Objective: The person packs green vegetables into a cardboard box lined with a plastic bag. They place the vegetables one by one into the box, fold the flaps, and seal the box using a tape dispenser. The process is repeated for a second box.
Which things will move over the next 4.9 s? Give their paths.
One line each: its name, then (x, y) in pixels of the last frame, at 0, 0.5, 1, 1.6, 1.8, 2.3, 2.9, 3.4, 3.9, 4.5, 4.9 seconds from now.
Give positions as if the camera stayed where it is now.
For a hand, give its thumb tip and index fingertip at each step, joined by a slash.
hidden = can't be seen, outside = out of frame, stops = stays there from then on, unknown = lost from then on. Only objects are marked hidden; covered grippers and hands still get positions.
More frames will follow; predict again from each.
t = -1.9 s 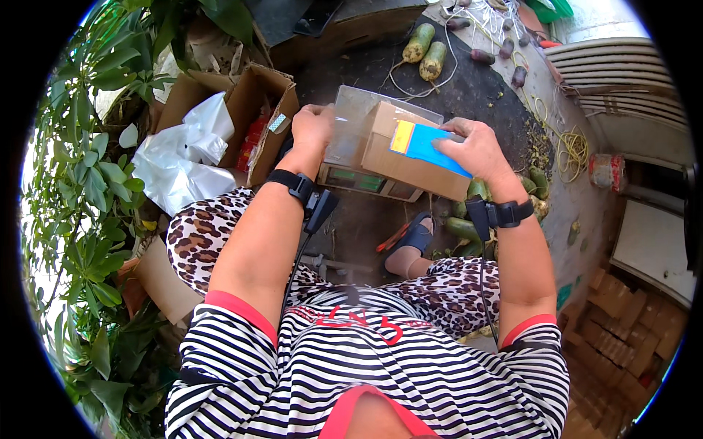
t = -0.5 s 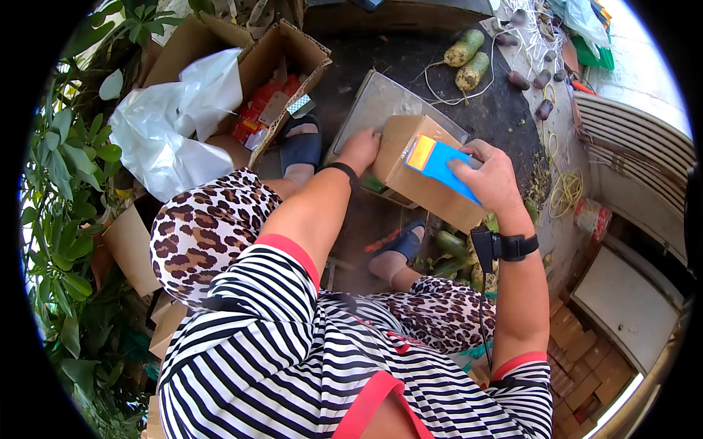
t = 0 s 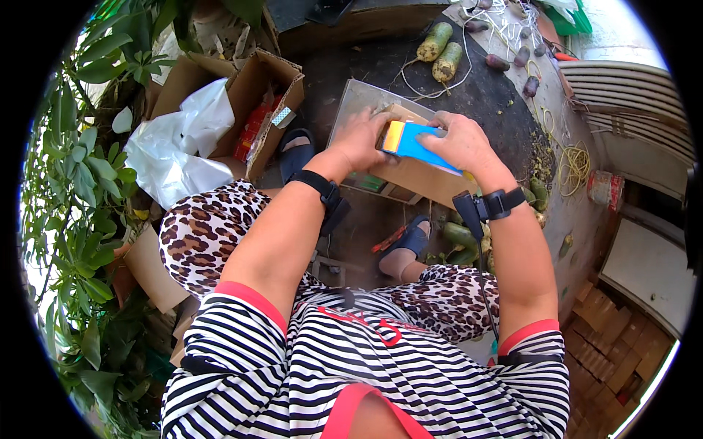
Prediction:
taped cardboard box: (423, 165) (439, 162) (455, 167) (442, 166) (468, 176) (484, 185) (491, 194) (494, 199) (487, 196) (444, 175) (419, 164)
blue and orange tape dispenser: (421, 145) (503, 195) (495, 192) (493, 192) (492, 194) (499, 211) (477, 201) (408, 222) (394, 229) stops
left hand: (390, 162)/(394, 116) (378, 159)/(385, 116) (395, 169)/(410, 127) (378, 154)/(350, 117) (414, 157)/(398, 112) (453, 203)/(467, 160) (451, 206)/(466, 165) (457, 198)/(468, 175) (454, 195)/(466, 185) (420, 199)/(428, 164) (362, 108)/(363, 116)
right hand: (426, 141)/(436, 127) (511, 197)/(513, 184) (504, 195)/(508, 186) (502, 198)/(503, 186) (502, 199)/(504, 187) (509, 218)/(508, 204) (458, 187)/(456, 184) (401, 240)/(396, 233) (470, 173)/(477, 163) (449, 164)/(460, 154) (435, 182)/(423, 186)

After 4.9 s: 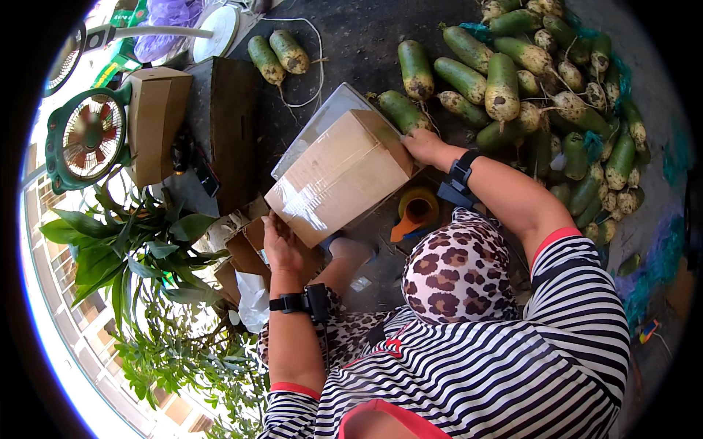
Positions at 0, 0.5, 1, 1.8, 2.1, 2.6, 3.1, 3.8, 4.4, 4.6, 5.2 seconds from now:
taped cardboard box: (341, 176) (337, 175) (567, 223) (582, 316) (585, 319) hidden hidden hidden hidden hidden hidden
open cardboard box: hidden hidden hidden hidden hidden outside outside outside (146, 342) (148, 282) (284, 197)
left hand: (265, 217)/(283, 204) (256, 187)/(282, 178) (559, 223)/(556, 130) (587, 341)/(596, 326) (542, 346)/(564, 330) (360, 373)/(362, 363) (340, 421)/(327, 415) outside (142, 393)/(137, 387) (148, 328)/(147, 323) (256, 258)/(259, 246)
right hand: (400, 138)/(406, 147) (390, 141)/(397, 148) (599, 224)/(583, 192) (581, 323)/(581, 322) (565, 276)/(563, 274) (477, 30)/(456, 2) (376, 154)/(369, 140) (351, 180)/(347, 162) (242, 248)/(258, 207) (200, 245)/(238, 201) (351, 140)/(368, 136)

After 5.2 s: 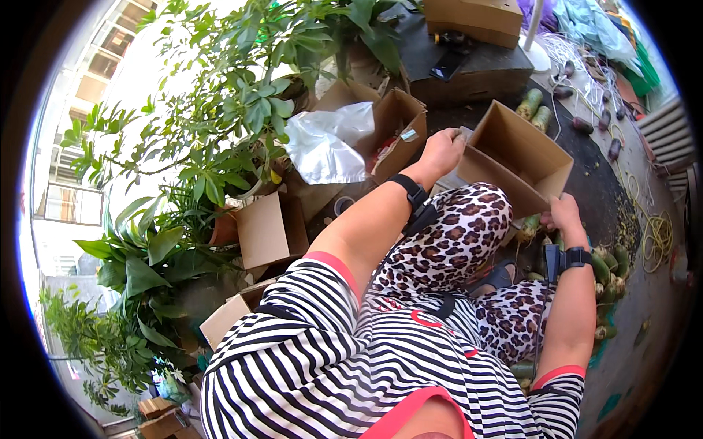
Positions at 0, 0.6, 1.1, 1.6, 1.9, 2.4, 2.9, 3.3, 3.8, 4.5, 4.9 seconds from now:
open cardboard box: (514, 159) (507, 160) (481, 149) stops
clear plastic bag: hidden hidden hidden hidden (350, 171) (379, 170) (365, 160) (485, 133) (422, 149) (411, 162) (456, 133)
bundle of white plastic bags: (327, 143) (325, 145) (329, 141) (327, 155) (330, 147) (344, 130) (352, 121) (334, 143) (320, 146) stops
left hand: (459, 137)/(456, 135) (345, 132)/(336, 127) (304, 126)/(308, 122) (323, 172)/(307, 162) (293, 173)/(294, 175) (347, 182)/(357, 190) (295, 156)/(305, 157) (291, 127)/(290, 123) (347, 133)/(343, 122) (370, 140)/(371, 134) (380, 120)/(375, 102)
right hand: (550, 195)/(547, 200) (552, 176)/(553, 168) (361, 152)/(366, 148) (384, 122)/(394, 105) (358, 162)/(361, 158) (362, 188)/(370, 172) (413, 108)/(414, 112) (556, 118)/(550, 113) (512, 142)/(507, 143) (411, 150)/(416, 150) (490, 132)/(493, 134)

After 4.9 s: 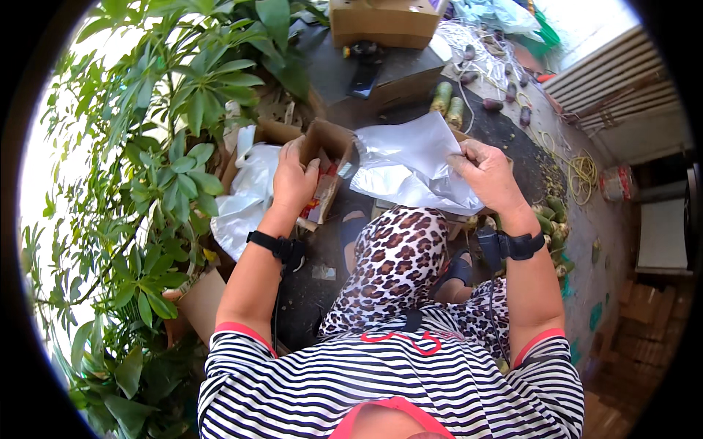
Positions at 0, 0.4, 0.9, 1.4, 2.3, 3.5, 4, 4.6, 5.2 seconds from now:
clear plastic bag: (412, 165) (473, 223) (476, 240) (477, 252) (474, 257) (500, 268) (522, 278) (484, 172) (442, 175)
left hand: (316, 161)/(306, 141) (488, 183)/(479, 167) (480, 196)/(474, 198) (468, 207)/(470, 187) (490, 263)/(484, 263) (484, 261)/(480, 246) (495, 260)/(499, 256) (463, 125)/(467, 138) (429, 123)/(433, 133)
right hand: (449, 159)/(449, 159) (494, 200)/(489, 180) (493, 244)/(482, 226) (500, 244)/(493, 243) (485, 274)/(490, 275) (532, 253)/(526, 251) (497, 288)/(500, 280) (462, 168)/(464, 161) (427, 194)/(426, 184)

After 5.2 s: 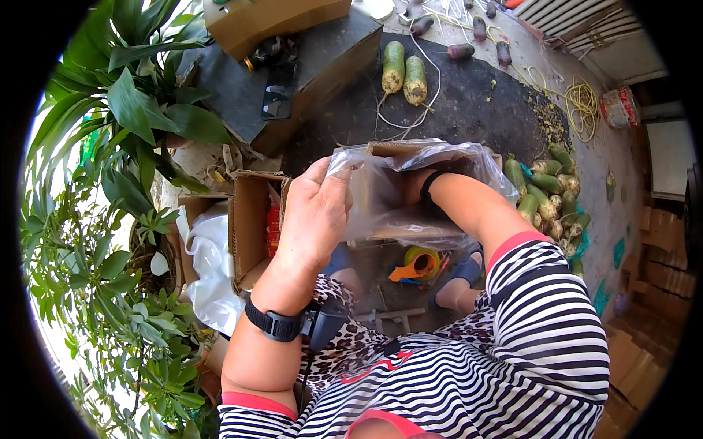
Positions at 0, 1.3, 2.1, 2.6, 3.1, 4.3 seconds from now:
open cardboard box: (406, 192) (406, 192) (430, 192) (414, 177) (398, 165) (407, 194)
clear plastic bag: (406, 192) (415, 166) (439, 186) (428, 182) (410, 171) (415, 188)
green radish: (513, 205) (513, 205) (513, 205) (513, 205) (513, 205) (481, 168)
left hand: (348, 164)/(363, 171) (316, 117)/(311, 132) (391, 219)/(400, 186) (350, 197)/(338, 193) (353, 171)/(317, 150) (361, 185)/(351, 177)
right hand: (400, 202)/(399, 186) (489, 147)/(489, 153) (485, 225)/(490, 203) (469, 220)/(464, 209) (446, 275)/(445, 263) (471, 169)/(490, 171)

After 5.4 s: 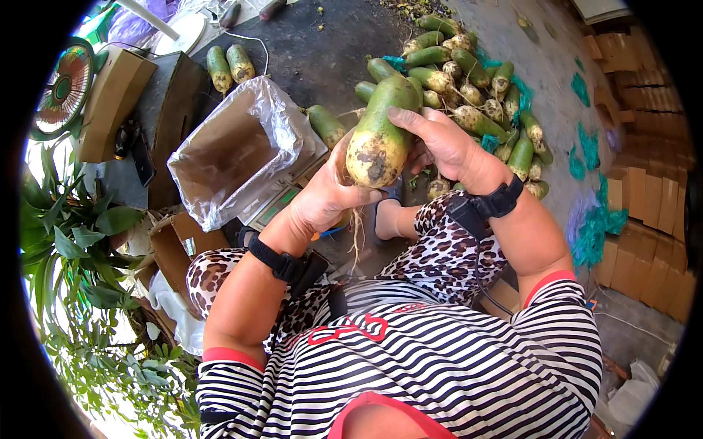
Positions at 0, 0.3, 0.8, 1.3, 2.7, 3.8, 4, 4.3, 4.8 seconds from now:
green radish: (383, 132) (380, 130) (376, 123) (376, 126) (362, 80) (378, 97) stops
green radish: (327, 126) (327, 126) (327, 126) (327, 126) (327, 126) (326, 126) (334, 119) (347, 89) (348, 25)
left hand: (385, 195)/(378, 132) (385, 194)/(381, 127) (380, 160)/(371, 124) (378, 183)/(378, 125) (185, 187)/(156, 163) (198, 188)/(178, 161) (198, 184)/(179, 160) (198, 180)/(176, 157) (203, 176)/(184, 158)
right hand: (392, 109)/(388, 129) (393, 110)/(389, 117) (376, 112)/(378, 101) (384, 101)/(378, 103) (372, 66)/(371, 76) (331, 142)/(345, 123) (345, 127)/(341, 129) (375, 99)/(352, 93) (396, 22)/(351, 24)

